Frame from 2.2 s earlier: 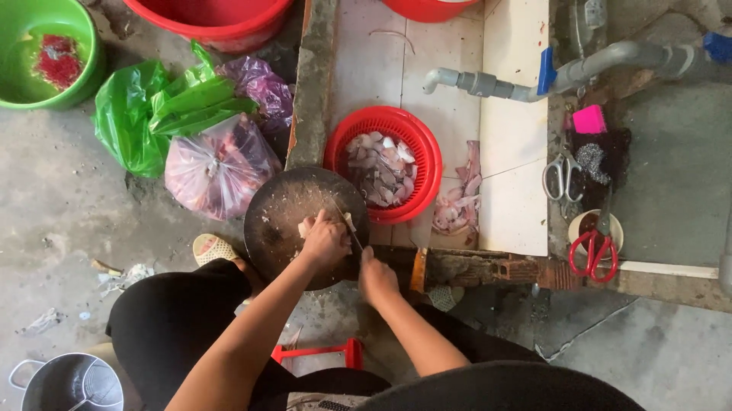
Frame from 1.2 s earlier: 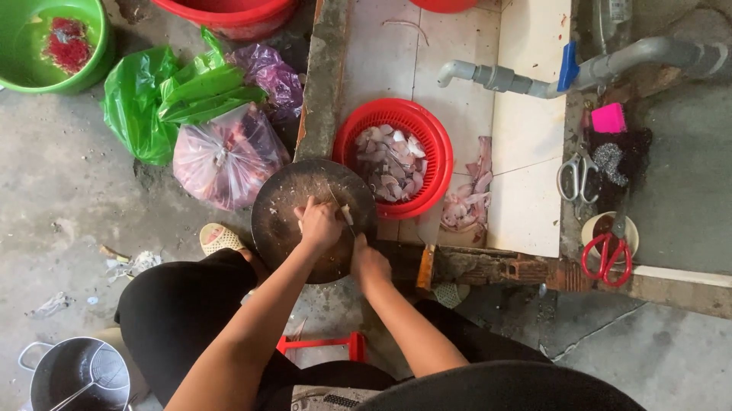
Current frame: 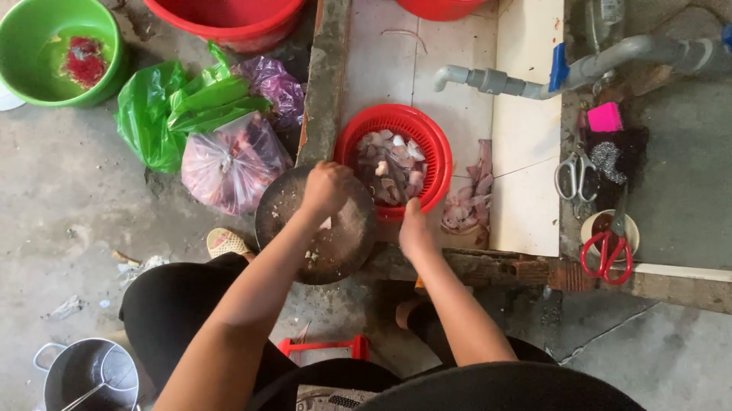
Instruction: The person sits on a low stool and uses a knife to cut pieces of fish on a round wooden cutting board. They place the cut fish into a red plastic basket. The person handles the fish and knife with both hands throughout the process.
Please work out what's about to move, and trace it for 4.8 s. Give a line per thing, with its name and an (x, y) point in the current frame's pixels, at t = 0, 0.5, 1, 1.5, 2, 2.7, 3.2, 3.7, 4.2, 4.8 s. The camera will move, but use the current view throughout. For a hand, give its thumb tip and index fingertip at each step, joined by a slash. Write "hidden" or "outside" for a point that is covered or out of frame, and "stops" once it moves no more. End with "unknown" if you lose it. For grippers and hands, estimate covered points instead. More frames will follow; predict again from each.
large steel kitchen knife: (400, 188) (335, 246) (318, 211) (336, 241) (366, 198) (319, 189) (340, 220) (354, 223) (321, 202) (337, 222)
left hand: (353, 191)/(352, 176) (320, 229)/(322, 228) (319, 220)/(321, 220) (326, 227)/(321, 225) (335, 217)/(329, 210) (331, 217)/(331, 217) (340, 225)/(340, 226) (322, 219)/(323, 214) (324, 224)/(326, 218) (337, 235)/(335, 225)
right hand: (405, 219)/(411, 205) (351, 288)/(355, 265) (334, 252)/(341, 231) (349, 272)/(355, 260) (384, 242)/(388, 221) (339, 223)/(337, 207) (360, 254)/(365, 240) (375, 253)/(375, 234) (342, 248)/(343, 235) (353, 240)/(363, 250)

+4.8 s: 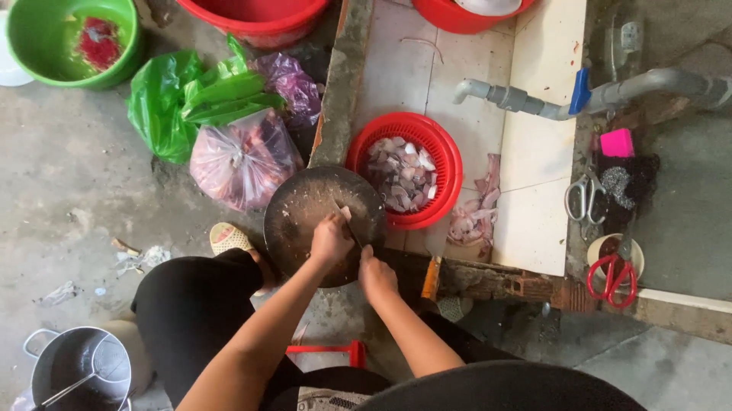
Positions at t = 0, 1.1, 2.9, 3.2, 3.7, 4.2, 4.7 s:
large steel kitchen knife: (350, 227) hidden hidden hidden hidden (497, 247) (474, 234)
large pale fish fillet: hidden hidden hidden hidden (409, 184) (404, 153) (356, 194)
left hand: (345, 240)/(344, 230) (403, 201)/(392, 192) (368, 172)/(367, 176) (399, 181)/(396, 178) (412, 197)/(412, 191) (402, 159)/(401, 152) (363, 179)/(360, 178)

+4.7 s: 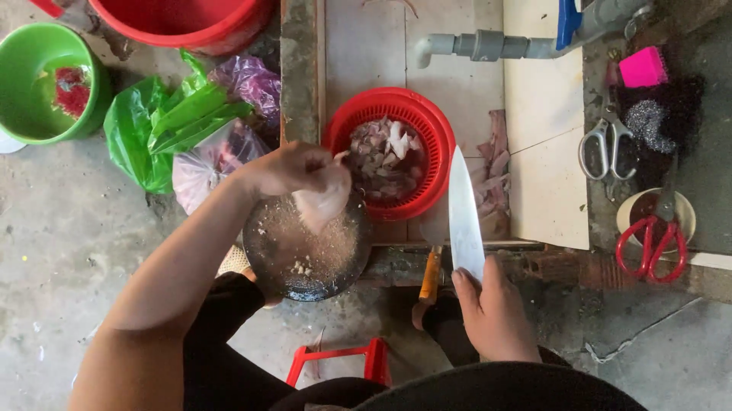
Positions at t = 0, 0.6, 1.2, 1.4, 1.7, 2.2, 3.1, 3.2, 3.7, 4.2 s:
large steel kitchen knife: (464, 219) (415, 222) (360, 220) (360, 218) (356, 222) (362, 227) (348, 233) (345, 221) (360, 226) (354, 192)
large pale fish fillet: (323, 196) (305, 213) (302, 213) (302, 214) (300, 217) stops
left hand: (328, 178)/(323, 179) (350, 211)/(349, 197) (355, 196)/(349, 194) (350, 210)/(348, 206) (349, 209)/(351, 205) (348, 211)/(351, 204) (340, 213)/(341, 203) (339, 214)/(342, 204) (341, 215)/(336, 197) (351, 210)/(350, 210)
right hand: (461, 275)/(482, 289) (412, 264)/(437, 252) (380, 267)/(386, 241) (383, 263)/(386, 237) (368, 242)/(378, 244) (374, 247)/(381, 244) (356, 249)/(374, 257) (355, 246)/(369, 249) (379, 268)/(382, 243) (375, 228)/(379, 207)

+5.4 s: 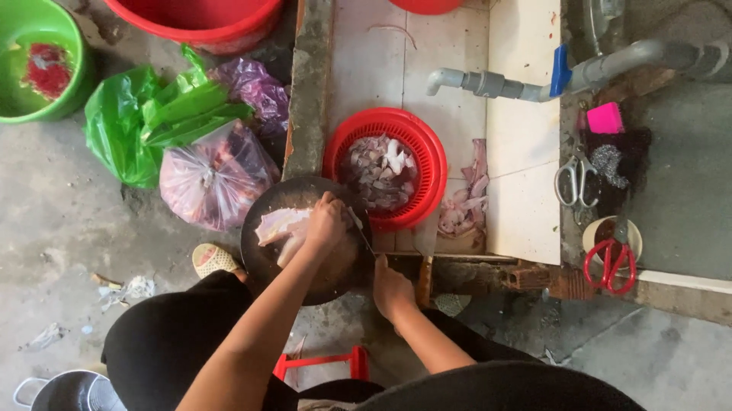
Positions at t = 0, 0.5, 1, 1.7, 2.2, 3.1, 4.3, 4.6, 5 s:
large steel kitchen knife: (364, 236) (366, 182) (348, 225) (342, 204) (382, 185) (332, 191) (380, 197) (352, 230) (331, 200)
right hand: (380, 271)/(380, 251) (382, 228)/(386, 212) (362, 263)/(367, 250) (360, 251)/(363, 231) (393, 225)/(395, 209) (348, 231)/(355, 210) (401, 239)/(399, 226) (381, 274)/(378, 254) (352, 249)/(354, 226)

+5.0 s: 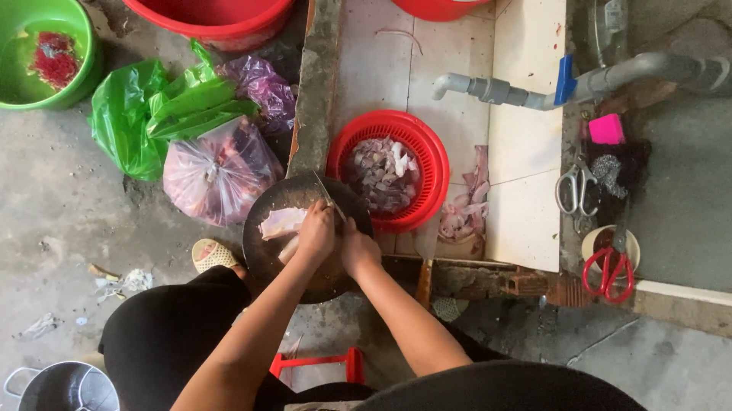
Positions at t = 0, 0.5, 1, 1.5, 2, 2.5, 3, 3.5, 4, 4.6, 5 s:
large steel kitchen knife: (332, 201) (340, 217) (364, 206) (362, 239) (342, 197) (345, 195) (385, 194) (363, 237) (346, 206) (342, 191) (366, 219)
large pale fish fillet: (287, 224) (285, 225) (283, 227) (302, 220) (302, 222) (304, 217) stops
left hand: (327, 224)/(330, 221) (328, 228)/(322, 214) (336, 236)/(330, 228) (347, 236)/(345, 222) (337, 222)/(341, 218) (341, 224)/(344, 210) (341, 236)/(339, 227) (344, 229)/(338, 213) (339, 224)/(339, 217) stops
right hand: (351, 250)/(353, 228) (362, 267)/(363, 244) (383, 249)/(384, 231) (383, 280)/(384, 259) (359, 227)/(362, 229) (361, 240)/(366, 226) (394, 238)/(401, 220) (380, 280)/(383, 256) (362, 232)/(365, 237) (362, 228)/(368, 226) (388, 256)/(393, 244)

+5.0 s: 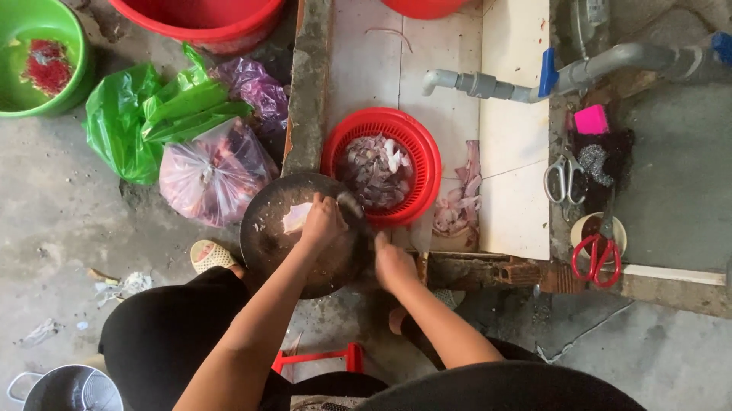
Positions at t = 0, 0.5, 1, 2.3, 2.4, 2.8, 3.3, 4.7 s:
large steel kitchen knife: (359, 215) (348, 240) (324, 192) (344, 242) (343, 240) (322, 207) (317, 196) (326, 215)
left hand: (334, 223)/(330, 212) (331, 226)/(328, 226) (327, 224)/(327, 217) (327, 235)/(325, 231) (327, 234)/(323, 227) (318, 229)/(320, 225) (316, 230)/(319, 226) (323, 242)/(323, 233)
right hand: (381, 250)/(386, 239) (367, 273)/(374, 263) (340, 232)/(346, 214) (360, 285)/(361, 262) (357, 280)/(361, 259) (341, 252)/(344, 233) (334, 232)/(339, 230) (351, 247)/(353, 238)

